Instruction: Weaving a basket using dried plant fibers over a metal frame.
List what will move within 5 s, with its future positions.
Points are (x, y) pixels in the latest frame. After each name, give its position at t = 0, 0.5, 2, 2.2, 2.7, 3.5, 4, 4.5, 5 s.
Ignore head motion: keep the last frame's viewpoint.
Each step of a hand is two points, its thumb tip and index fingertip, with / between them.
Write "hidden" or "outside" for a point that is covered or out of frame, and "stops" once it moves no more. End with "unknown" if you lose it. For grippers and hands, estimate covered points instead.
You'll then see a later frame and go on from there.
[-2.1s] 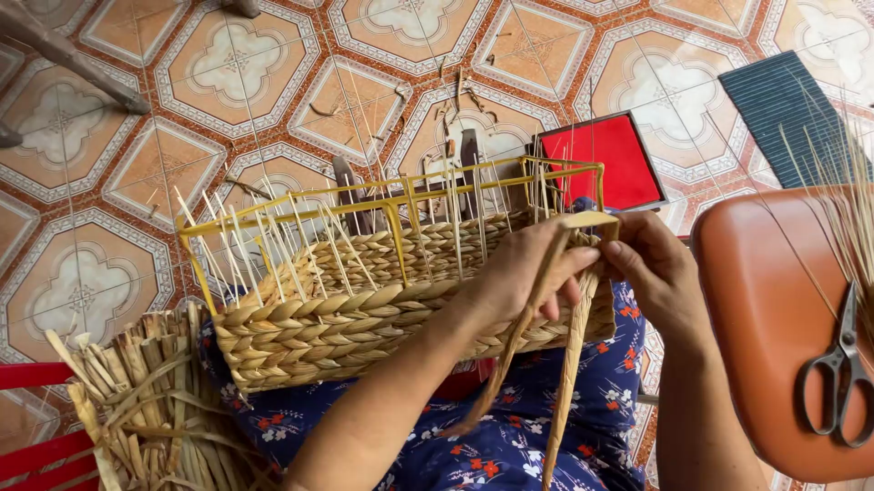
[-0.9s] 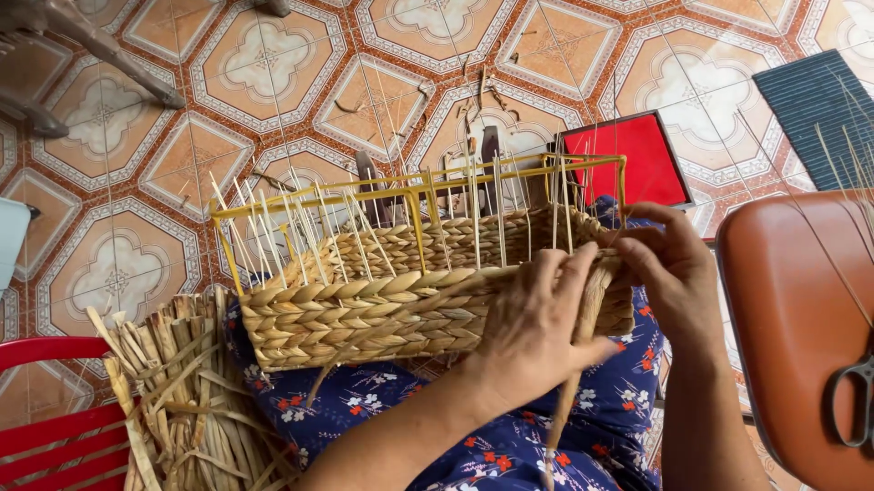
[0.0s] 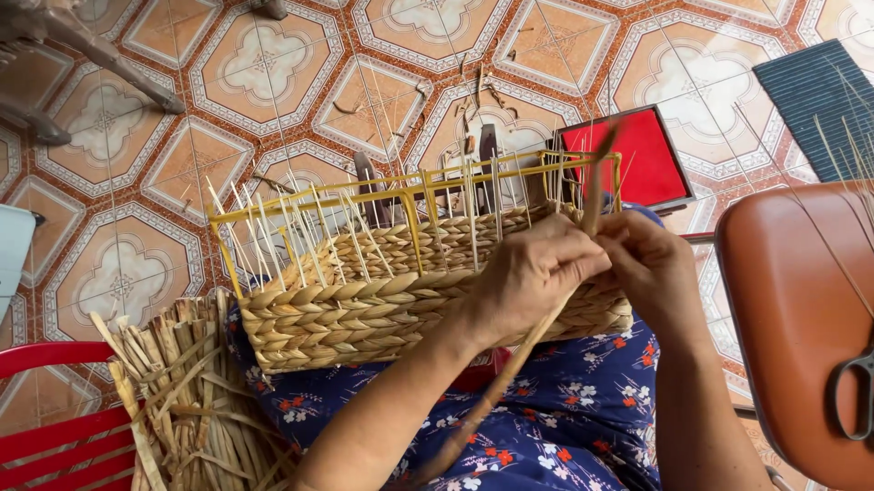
woven basket on yellow metal frame: (423, 273) (428, 274) (432, 272) (430, 271) (431, 272) (439, 267) stops
long tan dried fiber strand: (512, 371) (491, 370) (608, 132) (448, 255) (497, 256) (521, 266) (536, 274) (447, 356) (503, 262)
short pale dried fiber strand: (595, 184) (539, 268) hidden hidden (512, 289) (513, 271) (592, 178) (497, 269) (510, 273)
left hand: (596, 263)/(596, 256) (511, 270)/(513, 265) (577, 283)/(578, 271) (532, 278)/(507, 225) (475, 260)/(471, 271) (494, 292)/(496, 284) (550, 247)/(551, 242) (475, 271)/(476, 270) (481, 284)/(487, 271)
right hand: (601, 238)/(593, 233) (599, 243)/(588, 244) (580, 246)/(573, 238) (563, 263)/(551, 238) (559, 256)/(559, 248) (569, 260)/(560, 235) (568, 247)/(562, 235) (548, 251)/(551, 249) (589, 242)/(578, 224)

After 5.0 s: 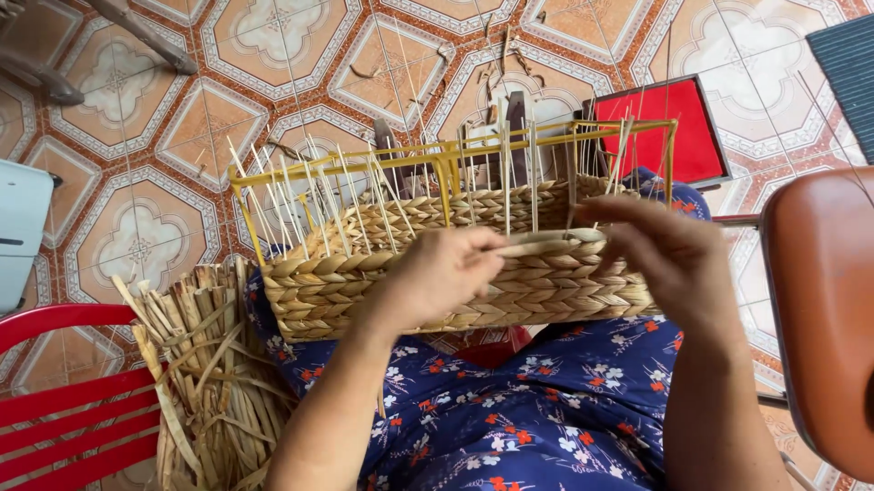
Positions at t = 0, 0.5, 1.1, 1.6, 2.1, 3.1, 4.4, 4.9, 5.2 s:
woven basket on yellow metal frame: (457, 243) (467, 243) (470, 240) (478, 239) (474, 240) (480, 244) (470, 237) (465, 240) (475, 239)
long tan dried fiber strand: (526, 239) (452, 256) (500, 188) (363, 289) (325, 332) (458, 346) stops
short pale dried fiber strand: (533, 250) (520, 231) (517, 252) (516, 267) (490, 238) (488, 244) (489, 238) (484, 241) (482, 243)
left hand: (502, 260)/(508, 247) (470, 214)/(505, 242) (577, 257)/(577, 249) (473, 235)/(494, 203) (487, 248)/(489, 244) (495, 242)/(481, 241) (451, 243)/(448, 244) (447, 252)/(443, 252) (446, 253)/(443, 246)
right hand: (620, 219)/(609, 200) (556, 247)/(553, 219) (569, 222)/(558, 211) (563, 217)/(563, 215) (538, 245)/(530, 215) (534, 233)/(534, 217) (565, 282)/(561, 223) (634, 247)/(662, 215) (641, 247)/(655, 228)

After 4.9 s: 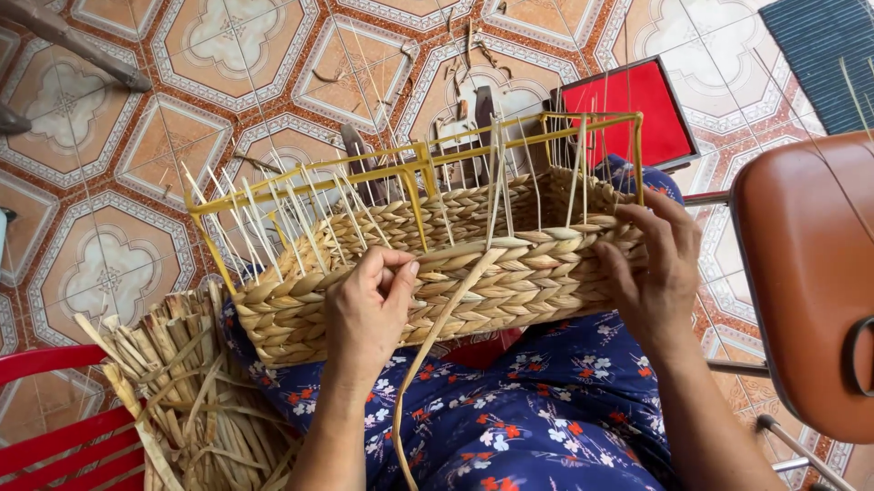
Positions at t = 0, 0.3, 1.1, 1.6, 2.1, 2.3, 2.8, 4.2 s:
woven basket on yellow metal frame: (430, 252) (439, 252) (451, 234) (465, 267) (457, 257) stops
long tan dried fiber strand: (429, 341) (429, 341) (429, 341) (429, 341) (429, 341) (429, 341) (429, 341) (406, 334)
golden dried fiber strand: hidden hidden (137, 384) (135, 380) outside (332, 300) (317, 379) (361, 368)
left hand: (413, 266)/(409, 266) (411, 268)/(408, 261) (126, 394)/(116, 393) (131, 376)/(121, 383) outside (326, 313)/(319, 302) (493, 247)/(493, 235) (461, 276)/(466, 257)
right hand: (600, 244)/(624, 210) (605, 247)/(615, 227) (541, 252)/(531, 240) (531, 268)/(526, 242) (526, 271)/(520, 237) (537, 264)/(532, 224) (518, 248)/(523, 234) (492, 280)/(482, 247)

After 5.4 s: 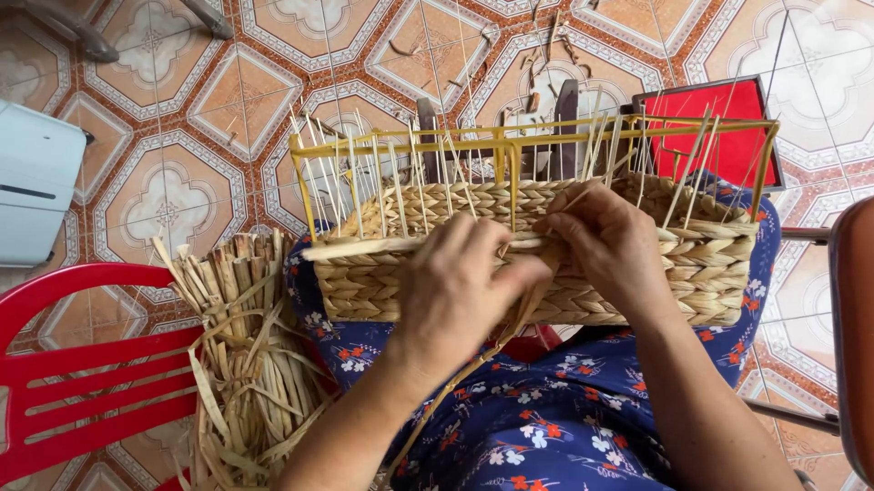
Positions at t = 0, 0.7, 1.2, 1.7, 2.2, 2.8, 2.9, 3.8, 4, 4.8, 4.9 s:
woven basket on yellow metal frame: (527, 232) (528, 232) (528, 237) (540, 239) (538, 238) (538, 234) (540, 238) (545, 234) (547, 233) (545, 239) (548, 241)
long tan dried fiber strand: (396, 247) (383, 243) (367, 287) hidden hidden (478, 266) (478, 266) (478, 266) (451, 292) (480, 147) (523, 139)
golden dried fiber strand: (471, 366) (513, 243) (448, 176) (493, 77) (610, 67) (466, 195) (464, 205) (361, 253) (366, 238) (356, 235) (365, 231)
left hand: (509, 239)/(492, 241) (497, 253)/(493, 236) (547, 299)/(521, 265) (480, 204)/(483, 159) (507, 194)/(516, 171) (427, 232)/(441, 231) (418, 265)/(425, 262) (321, 286)/(343, 280) (405, 356)/(398, 346) (479, 231)/(487, 212) (491, 212)/(491, 186)
right hand: (556, 213)/(557, 210) (574, 239)/(553, 210) (532, 229)/(544, 214) (547, 218)/(557, 195) (527, 234)/(531, 236) (535, 232)/(543, 212) (550, 235)/(550, 216) (663, 229)/(660, 226) (647, 225)/(642, 218) (521, 231)/(523, 220) (531, 227)/(533, 220)

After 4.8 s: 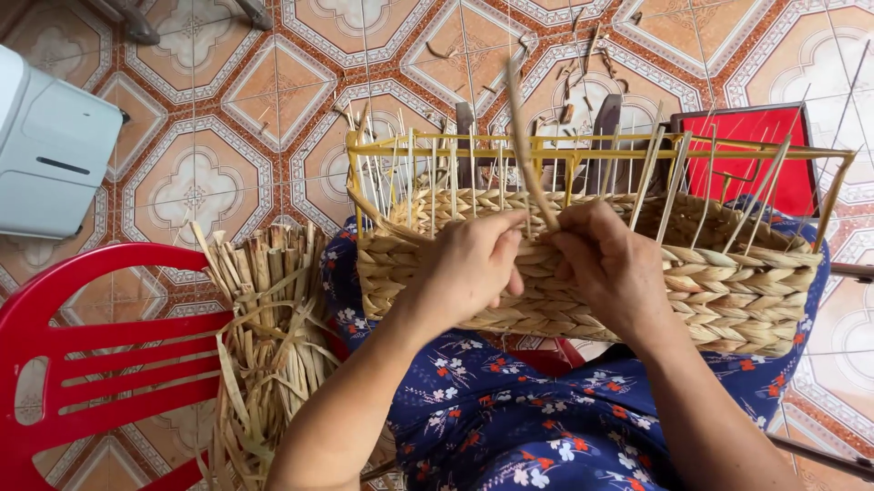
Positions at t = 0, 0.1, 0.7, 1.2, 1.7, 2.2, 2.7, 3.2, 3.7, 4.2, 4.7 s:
woven basket on yellow metal frame: (584, 248) (588, 250) (589, 243) (579, 244) (581, 244) (590, 249) (583, 246) (581, 252) (580, 251) (581, 253) (523, 242)
long tan dried fiber strand: (524, 150) (570, 145) (495, 246) hidden hidden hidden (458, 282) (452, 225) (520, 163) (465, 213) (413, 259)
golden dried fiber strand: (396, 229) (404, 225) (378, 243) (370, 243) (436, 157) (427, 155) (445, 247) (379, 323) (389, 309) (442, 274) (393, 289)
left hand: (519, 235)/(526, 216) (531, 216)/(532, 190) (487, 245)/(488, 235) (484, 256)/(483, 245) (483, 235)/(489, 221) (507, 217)/(508, 157) (429, 256)/(431, 248) (438, 252)/(467, 242) (501, 233)/(498, 220) (455, 247)/(436, 239) (248, 287)/(250, 276)
right hand: (560, 238)/(563, 227) (571, 235)/(574, 228) (538, 246)/(540, 229) (567, 220)/(571, 206) (525, 230)/(530, 217) (532, 224)/(526, 221) (518, 231)/(523, 226) (500, 253)/(497, 228) (515, 220)/(510, 213) (491, 234)/(493, 226) (573, 251)/(566, 249)

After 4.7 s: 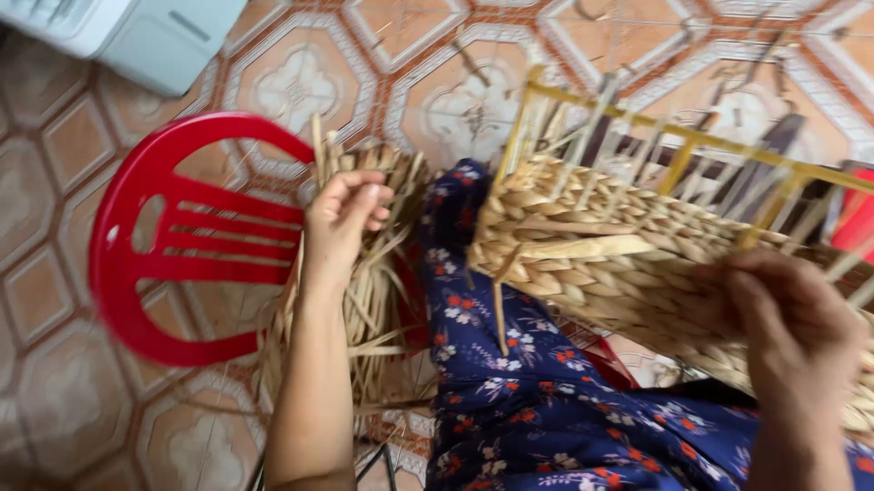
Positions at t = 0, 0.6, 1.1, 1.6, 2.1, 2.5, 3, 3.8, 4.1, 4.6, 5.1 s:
woven basket on yellow metal frame: (690, 245) (653, 235) (646, 231) (638, 227) (696, 261) (696, 261) (696, 261) (739, 260) stops
golden dried fiber strand: (539, 251) (539, 251) (539, 251) (539, 251) (539, 251) (539, 251) (539, 251) (573, 276) (564, 275) (555, 289) hidden
crinkled dried fiber strand with pale end: hidden hidden (315, 256) (87, 172) (280, 189) (383, 239) (450, 218) (449, 210) stops
left hand: (375, 188)/(378, 178) (329, 203)/(329, 197) (316, 232)/(317, 236) (50, 173)/(71, 144) (243, 187)/(290, 197) (261, 188)/(296, 218) (586, 294)/(604, 247) (617, 225)/(609, 214) (624, 225)/(619, 213) (622, 245)/(615, 227) (583, 248)/(606, 224)
right hand: (741, 276)/(734, 271) (774, 301)/(744, 303) unknown

